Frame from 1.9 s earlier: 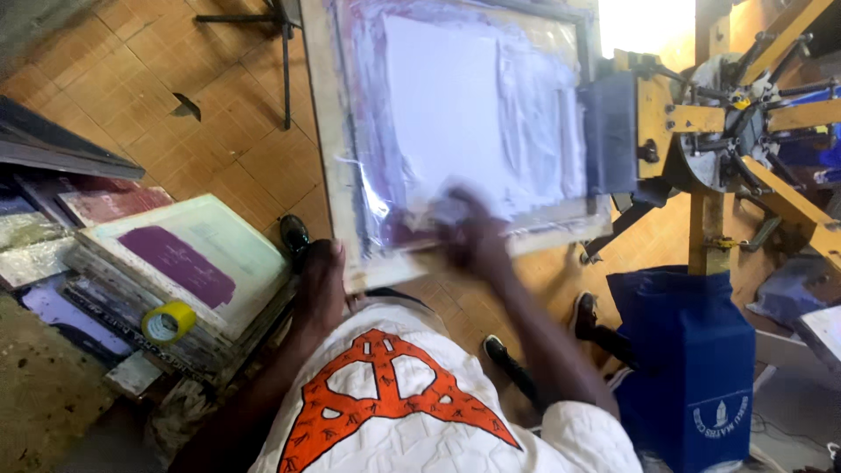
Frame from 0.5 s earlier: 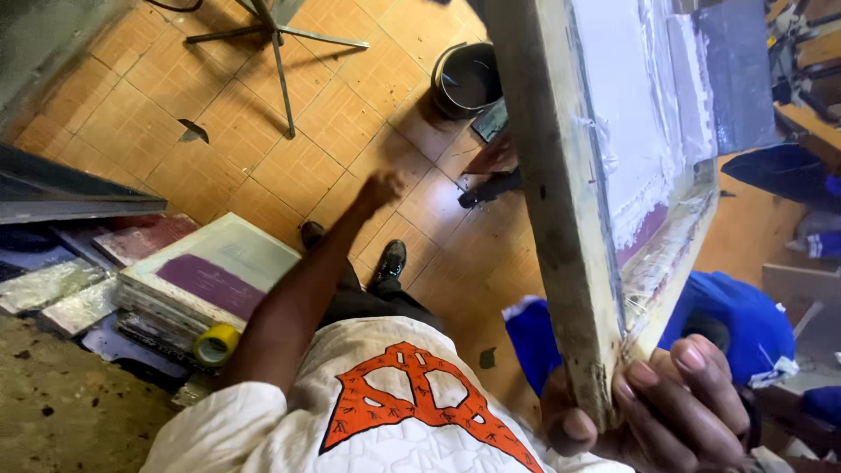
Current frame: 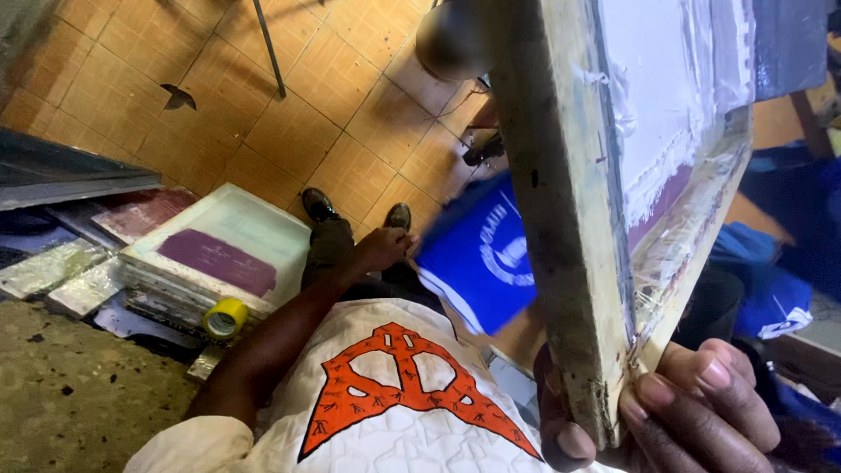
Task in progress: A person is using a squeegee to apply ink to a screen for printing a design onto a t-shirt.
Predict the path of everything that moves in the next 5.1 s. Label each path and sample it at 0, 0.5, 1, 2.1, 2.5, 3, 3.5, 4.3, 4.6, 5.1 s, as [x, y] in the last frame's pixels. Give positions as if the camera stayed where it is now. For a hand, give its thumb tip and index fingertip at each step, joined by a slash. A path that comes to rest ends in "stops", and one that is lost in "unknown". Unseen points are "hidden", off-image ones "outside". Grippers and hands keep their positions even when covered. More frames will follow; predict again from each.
wooden printing screen with white ink: [631, 158] [638, 157] [467, 107] [461, 109] [458, 112] [453, 93] [452, 98] [443, 89] stops
dark grey squeegee: [786, 46] [786, 46] [786, 46] [520, 100] [587, 82] [540, 107] [450, 156] [400, 77] [406, 163] [444, 61]
blue t-shirt: [484, 252] [431, 154] hidden hidden hidden hidden hidden hidden hidden hidden
left hand: [416, 235]/[402, 248] [389, 128]/[350, 108] [361, 240]/[356, 226] [364, 207]/[367, 220] [360, 211]/[369, 224] [356, 199]/[365, 210] stops
right hand: [577, 470]/[636, 385] [624, 406]/[622, 402] [382, 304]/[380, 298] [523, 117]/[534, 81] [595, 95]/[613, 64] [542, 120]/[553, 111] [450, 179]/[459, 165] [470, 69]/[457, 42] [476, 166]/[454, 131] [489, 59]/[489, 36]

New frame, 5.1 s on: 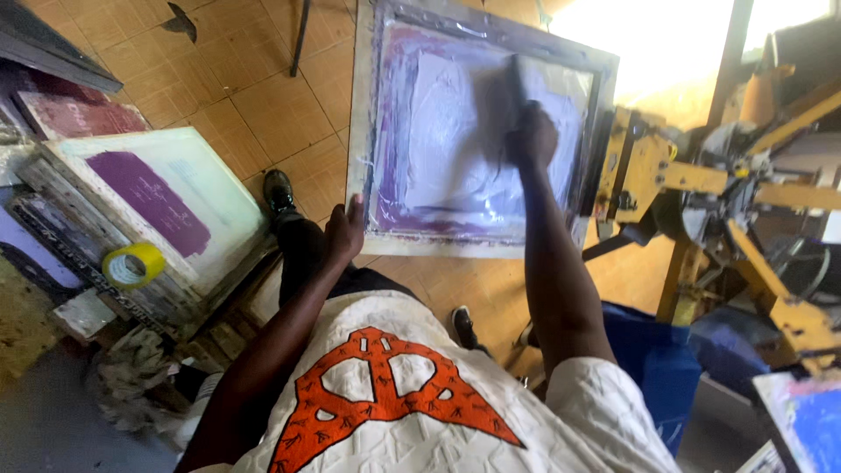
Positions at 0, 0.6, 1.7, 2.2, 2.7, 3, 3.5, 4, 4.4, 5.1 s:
wooden printing screen with white ink: [480, 135] [487, 133] [485, 131] [486, 126] [487, 123] [485, 123] [491, 118] [490, 125] [508, 125] [515, 125]
dark grey squeegee: [510, 108] [452, 145] [477, 151] [456, 186] [496, 73] [474, 193] [489, 59] [470, 185] [519, 44] [517, 135]
left hand: [358, 191]/[350, 208] [357, 191]/[360, 219] [362, 190]/[356, 207] [359, 185]/[350, 204] [357, 186]/[349, 203] [355, 179]/[349, 198] [363, 191]/[353, 212] [362, 184]/[355, 204] [380, 201]/[367, 223] [381, 195]/[368, 214]
right hand: [517, 129]/[525, 111] [462, 153]/[451, 137] [483, 160]/[478, 144] [459, 186]/[450, 176] [504, 89]/[492, 69] [475, 201]/[464, 180] [501, 71]/[484, 65] [483, 189]/[466, 177] [547, 52]/[526, 50] [523, 151]/[513, 125]

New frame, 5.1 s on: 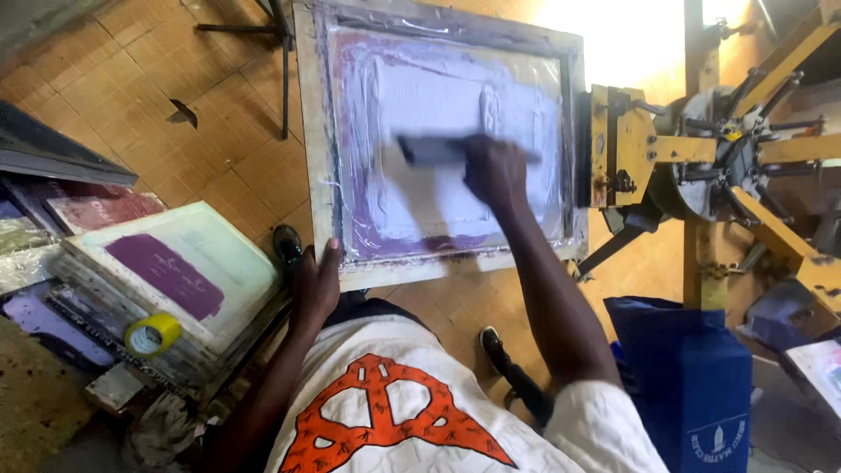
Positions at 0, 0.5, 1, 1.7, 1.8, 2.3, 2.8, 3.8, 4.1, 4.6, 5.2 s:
wooden printing screen with white ink: [447, 145] [442, 132] [440, 143] [521, 148] [544, 160] [535, 162] [557, 181] [581, 253] [497, 200] [445, 172] [435, 154]
dark grey squeegee: [463, 151] [433, 213] [556, 148] [668, 139] [668, 139] [668, 139] [668, 139] [668, 139] [668, 139] [668, 139] [511, 158]
blue t-shirt: hidden hidden hidden [366, 164] [366, 164] [390, 143] [421, 37] hidden hidden hidden hidden
blue t-shirt: [686, 384] [686, 384] [686, 384] [686, 384] [686, 384] [686, 384] [686, 384] [419, 209] hidden hidden hidden
left hand: [330, 233]/[331, 252] [327, 222]/[319, 236] [330, 231]/[327, 246] [384, 238]/[398, 262] [401, 223]/[400, 253] [373, 184]/[377, 197] [390, 152]/[384, 125] [382, 197]/[352, 155] [354, 184]/[346, 145] [341, 243]/[322, 235] [329, 223]/[329, 237]
right hand: [470, 165]/[454, 144] [439, 210]/[424, 197] [558, 161]/[570, 134] [383, 349]/[400, 331] [417, 372]/[455, 339] [435, 392]/[476, 362] [472, 415]/[514, 385] outside/[540, 445] [374, 377]/[374, 378] [355, 325]/[344, 320] [518, 165]/[524, 162]

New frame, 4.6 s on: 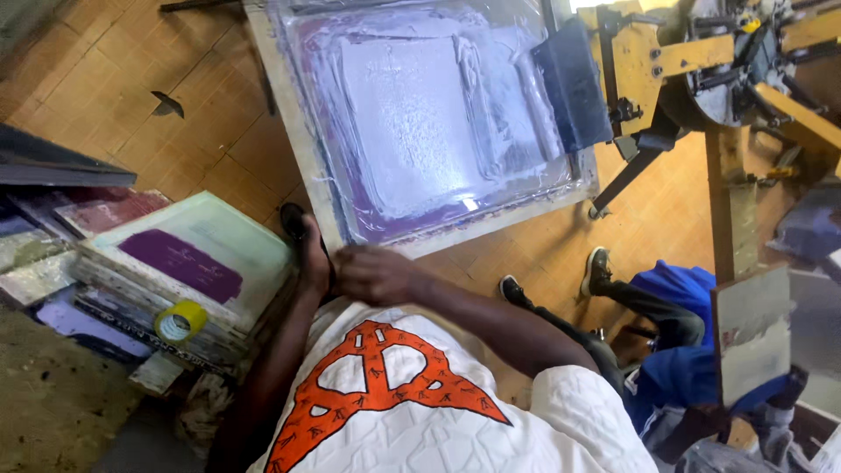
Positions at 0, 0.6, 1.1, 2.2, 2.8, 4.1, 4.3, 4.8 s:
wooden printing screen with white ink: [427, 116] [418, 100] [416, 97] [419, 87] [420, 82] [424, 86] stops
dark grey squeegee: [572, 89] [497, 91] [541, 61] [361, 67] [404, 14] [405, 142] [406, 24] [424, 166]
left hand: [332, 208]/[314, 203] [318, 190]/[322, 206] [318, 186]/[323, 203] [320, 191]/[324, 207] [321, 188]/[328, 205] [321, 185]/[326, 202] [324, 187]/[326, 204] [315, 181]/[318, 196]
right hand: [355, 286]/[344, 283] [509, 100]/[515, 95] [539, 86]/[552, 61] [394, 83]/[377, 74] [428, 34]/[414, 20] [438, 152]/[421, 147] [441, 42]/[432, 45] [444, 179]/[430, 163]

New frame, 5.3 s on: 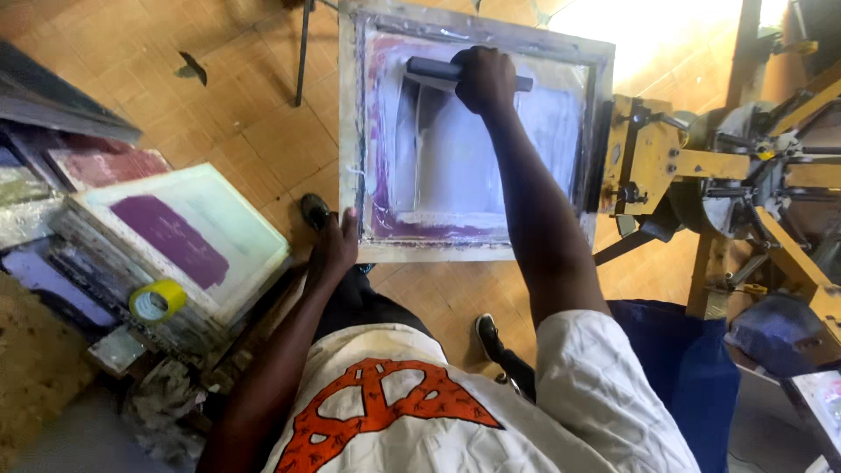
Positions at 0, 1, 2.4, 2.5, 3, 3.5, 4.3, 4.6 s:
wooden printing screen with white ink: [473, 138] [478, 140] [481, 131] [485, 140] [485, 136] [482, 145] [655, 207] [662, 202]
dark grey squeegee: [467, 76] [489, 60] [501, 200] [510, 179] [547, 183] [757, 190] stops
blue t-shirt: hidden hidden hidden hidden hidden hidden [423, 135] [436, 70]
left hand: [350, 207]/[343, 221] [350, 223]/[355, 246] [352, 208]/[341, 221] [354, 208]/[340, 215] [356, 215]/[340, 226] [350, 218]/[340, 228] [392, 179]/[400, 207] [396, 95]/[408, 102]
right hand: [467, 86]/[453, 69] [508, 65]/[492, 59] [498, 208]/[485, 187] [502, 180]/[487, 157] [540, 200]/[559, 195] [496, 209]/[519, 173] [513, 461]/[549, 427] [525, 451]/[565, 419]

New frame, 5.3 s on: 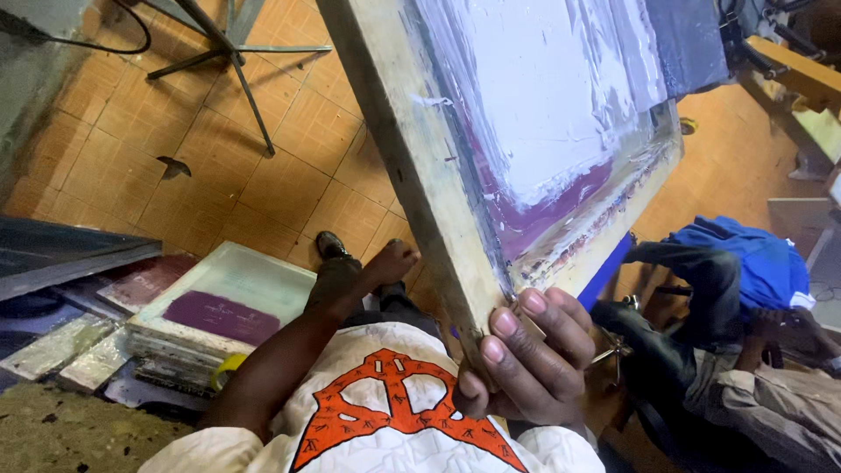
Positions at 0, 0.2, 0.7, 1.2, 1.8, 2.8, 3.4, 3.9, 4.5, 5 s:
wooden printing screen with white ink: [526, 118] [524, 126] [562, 196] [566, 211] [423, 144] [415, 132] [409, 128] [411, 124] stops
dark grey squeegee: [686, 42] [686, 42] [686, 42] [686, 42] [686, 42] [381, 91] [393, 235] [376, 114] [363, 112] [409, 224]
blue t-shirt: [605, 273] [425, 294] [396, 202] [394, 237] hidden hidden hidden hidden hidden hidden
left hand: [415, 255]/[403, 265] [414, 253]/[406, 258] [371, 155]/[333, 128] [425, 215]/[395, 183] [339, 257]/[340, 256] [340, 241]/[346, 250] [335, 237]/[343, 249] [335, 238]/[345, 251] [344, 237]/[348, 249] [337, 237]/[345, 247]
right hand: [476, 385]/[488, 348] [468, 374]/[481, 342] [525, 426]/[544, 391] [532, 435]/[547, 403] [386, 315]/[371, 313] [422, 88]/[422, 76] [427, 206]/[421, 207] [414, 103]/[394, 91] [409, 85]/[394, 88] [449, 203]/[432, 195]

